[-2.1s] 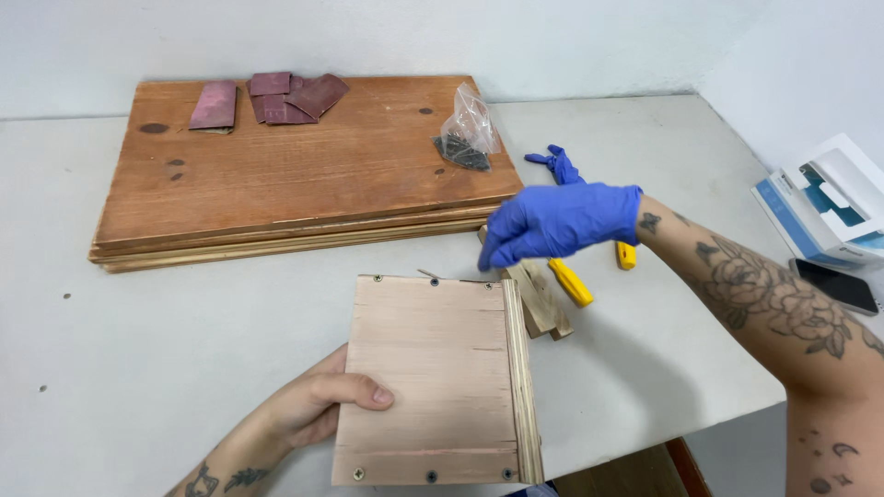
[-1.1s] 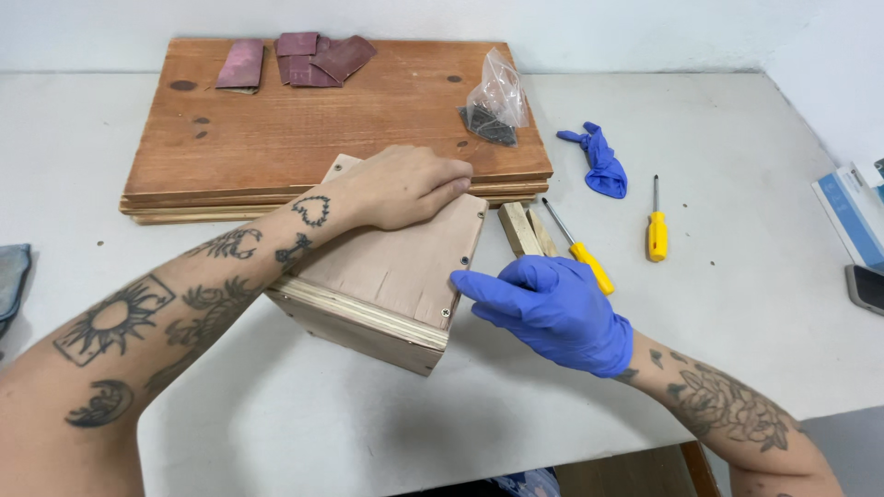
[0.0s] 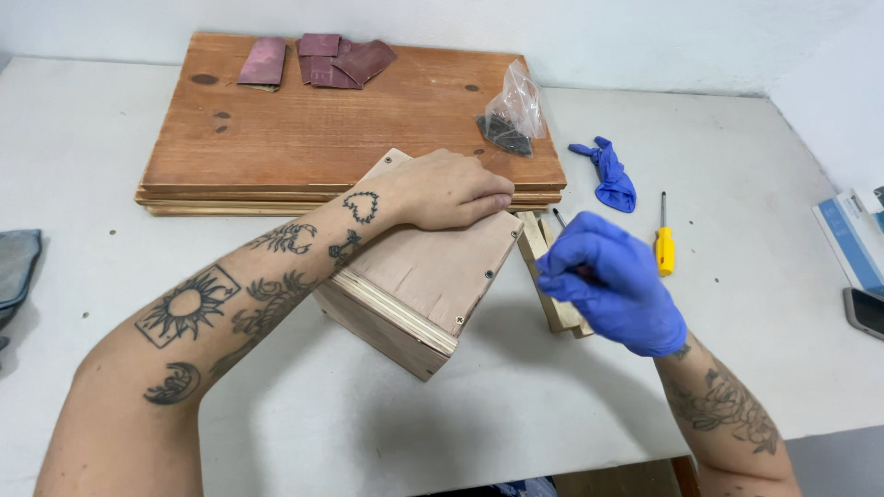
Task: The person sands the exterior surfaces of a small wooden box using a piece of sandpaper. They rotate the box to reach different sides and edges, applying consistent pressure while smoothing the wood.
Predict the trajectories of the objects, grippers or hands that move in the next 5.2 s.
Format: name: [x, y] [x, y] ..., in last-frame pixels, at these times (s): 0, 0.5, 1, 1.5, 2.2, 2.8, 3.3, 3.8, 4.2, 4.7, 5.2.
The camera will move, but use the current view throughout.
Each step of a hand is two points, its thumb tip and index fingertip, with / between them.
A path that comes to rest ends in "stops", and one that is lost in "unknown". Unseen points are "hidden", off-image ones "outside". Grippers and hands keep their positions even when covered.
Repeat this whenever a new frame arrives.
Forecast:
folded maroon sandpaper piece: hidden hidden [524, 335] [532, 319] [559, 314] [501, 298] [510, 308] [502, 290] [500, 298] [503, 311] [490, 285]
left hand: [509, 198]/[483, 214] [508, 196]/[485, 211] [507, 194]/[485, 211] [435, 312]/[470, 200] [402, 341]/[439, 225] [429, 235]/[431, 201] [452, 233]/[444, 180] [450, 235]/[443, 182] [457, 242]/[446, 183] [444, 231]/[447, 181] [444, 229]/[450, 180]
right hand: [535, 288]/[546, 278] [505, 303]/[493, 298] [508, 317]/[532, 273] [527, 342]/[537, 298] [551, 328]/[567, 278] [489, 327]/[483, 282] [499, 333]/[495, 296] [496, 316]/[484, 276] [493, 338]/[483, 286] [499, 344]/[489, 301] [484, 319]/[473, 273]

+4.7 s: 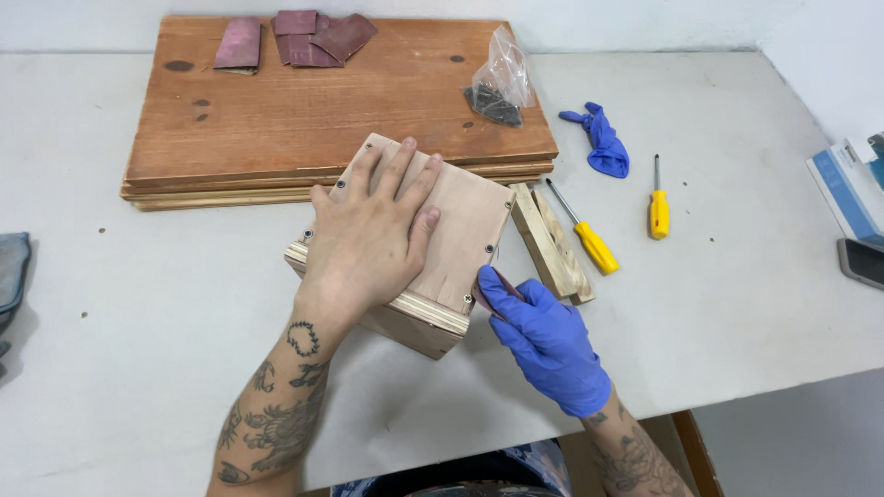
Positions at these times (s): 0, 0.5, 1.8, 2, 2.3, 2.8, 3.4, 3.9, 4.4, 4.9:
folded maroon sandpaper piece: [500, 286] [486, 260] [495, 298] [480, 267] [490, 279] [484, 258] [518, 295] [495, 272] [493, 271] [501, 264]
right hand: [498, 319]/[486, 276] [481, 295]/[468, 249] [491, 333]/[482, 282] [475, 304]/[464, 250] [486, 316]/[478, 264] [478, 298]/[468, 249] [513, 328]/[509, 284] [496, 304]/[480, 263] [493, 299]/[482, 257] [515, 288]/[489, 252]

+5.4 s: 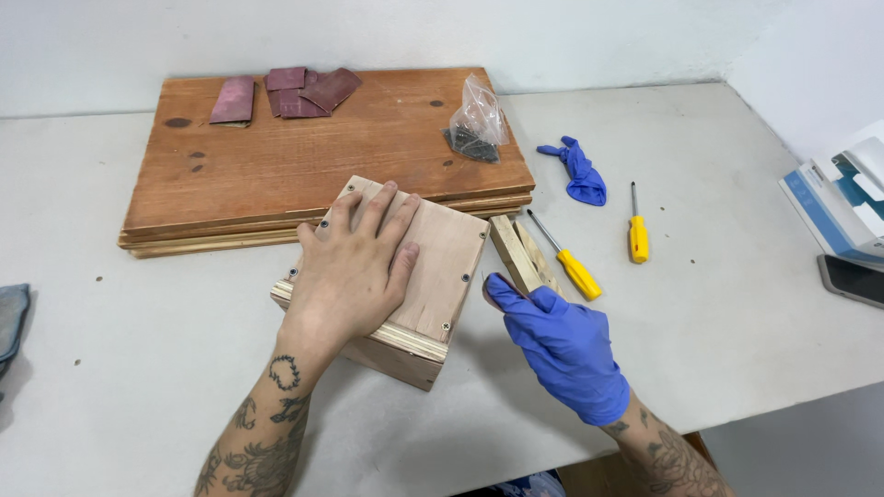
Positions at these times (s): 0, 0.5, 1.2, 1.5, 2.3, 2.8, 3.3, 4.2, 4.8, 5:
folded maroon sandpaper piece: [500, 287] [466, 296] [455, 292] [456, 293] [466, 289] [470, 282] [484, 296] [471, 306] [473, 319] [471, 290]
right hand: [516, 321]/[505, 282] [479, 329]/[457, 290] [460, 329]/[448, 287] [456, 331]/[448, 289] [465, 323]/[458, 280] [471, 315]/[462, 276] [483, 329]/[473, 290] [471, 341]/[461, 299] [469, 356]/[467, 310] [466, 325]/[463, 283]

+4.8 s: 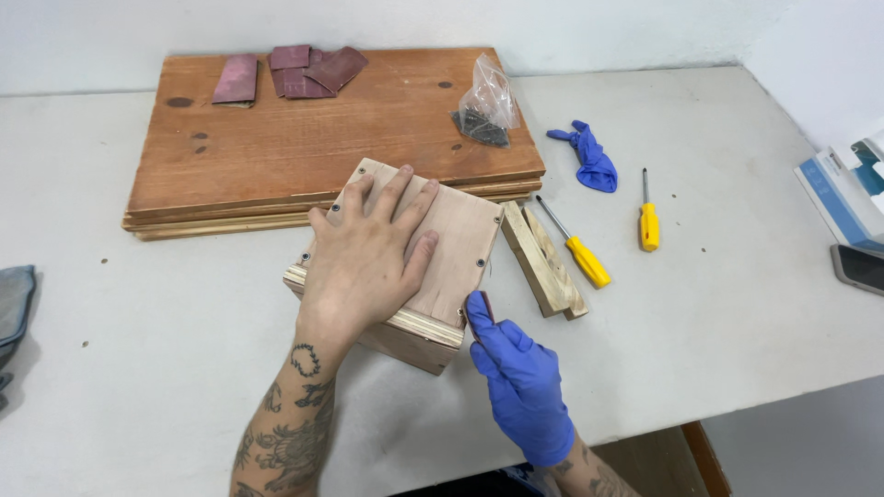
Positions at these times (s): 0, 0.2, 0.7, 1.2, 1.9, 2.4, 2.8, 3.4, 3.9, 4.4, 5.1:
folded maroon sandpaper piece: [483, 308] [482, 278] [485, 268] [494, 287] [495, 242] [514, 277] [477, 287] [478, 275] [481, 313] [465, 315] [525, 300]
right hand: [478, 345]/[477, 299] [476, 314]/[474, 271] [481, 302]/[477, 259] [493, 319]/[484, 278] [512, 276]/[488, 238] [519, 310]/[509, 269] [497, 315]/[469, 277] [483, 313]/[467, 269] [508, 323]/[467, 307] [526, 326]/[450, 317] [532, 328]/[534, 249]

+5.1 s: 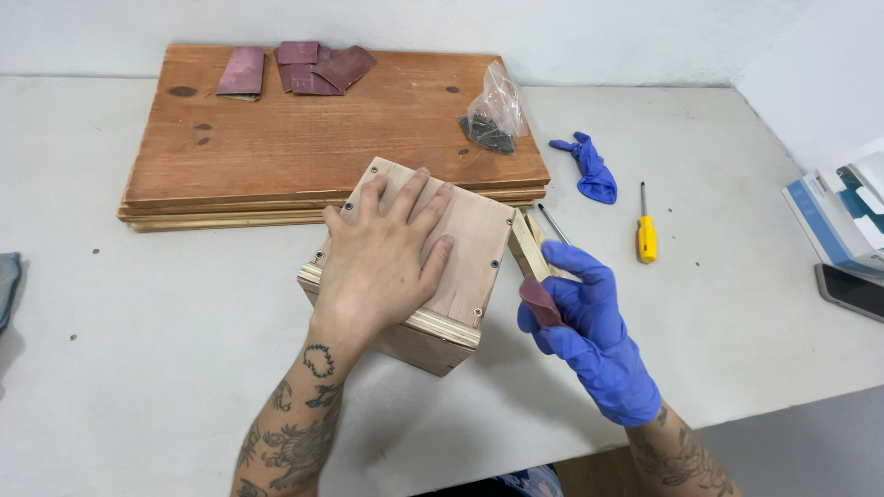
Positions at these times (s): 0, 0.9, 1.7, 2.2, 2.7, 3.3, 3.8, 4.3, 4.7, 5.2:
folded maroon sandpaper piece: [540, 304] [474, 320] [490, 327] [522, 353] [513, 342] [487, 348] [489, 347] [538, 327] [542, 310] [572, 308]
right hand: [548, 331]/[549, 253] [489, 326]/[478, 310] [508, 329]/[495, 320] [500, 335]/[487, 326] [486, 336]/[485, 324] [506, 323]/[495, 334] [498, 325]/[488, 336] [515, 302]/[505, 317] [484, 305]/[480, 294] [528, 310]/[538, 309]

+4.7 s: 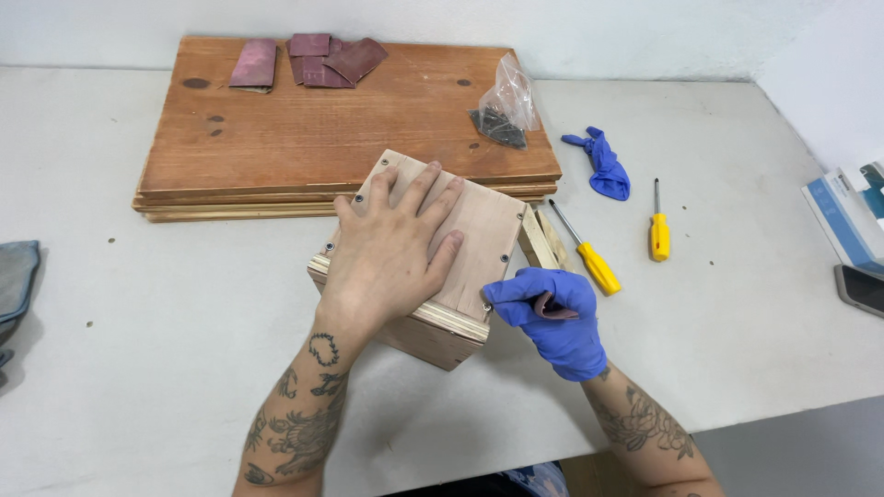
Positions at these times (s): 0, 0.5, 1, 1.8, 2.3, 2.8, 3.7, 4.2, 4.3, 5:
folded maroon sandpaper piece: [552, 306] [583, 306] [528, 331] [485, 314] [495, 316] [478, 311] [501, 321] [495, 323] stops
right hand: [493, 301]/[490, 289] [538, 306]/[548, 306] [532, 350]/[527, 306] [512, 334]/[478, 315] [519, 338]/[488, 314] [533, 332]/[470, 311] [503, 329]/[498, 310] [510, 325]/[495, 311] [498, 320]/[486, 306] [501, 326]/[493, 311]

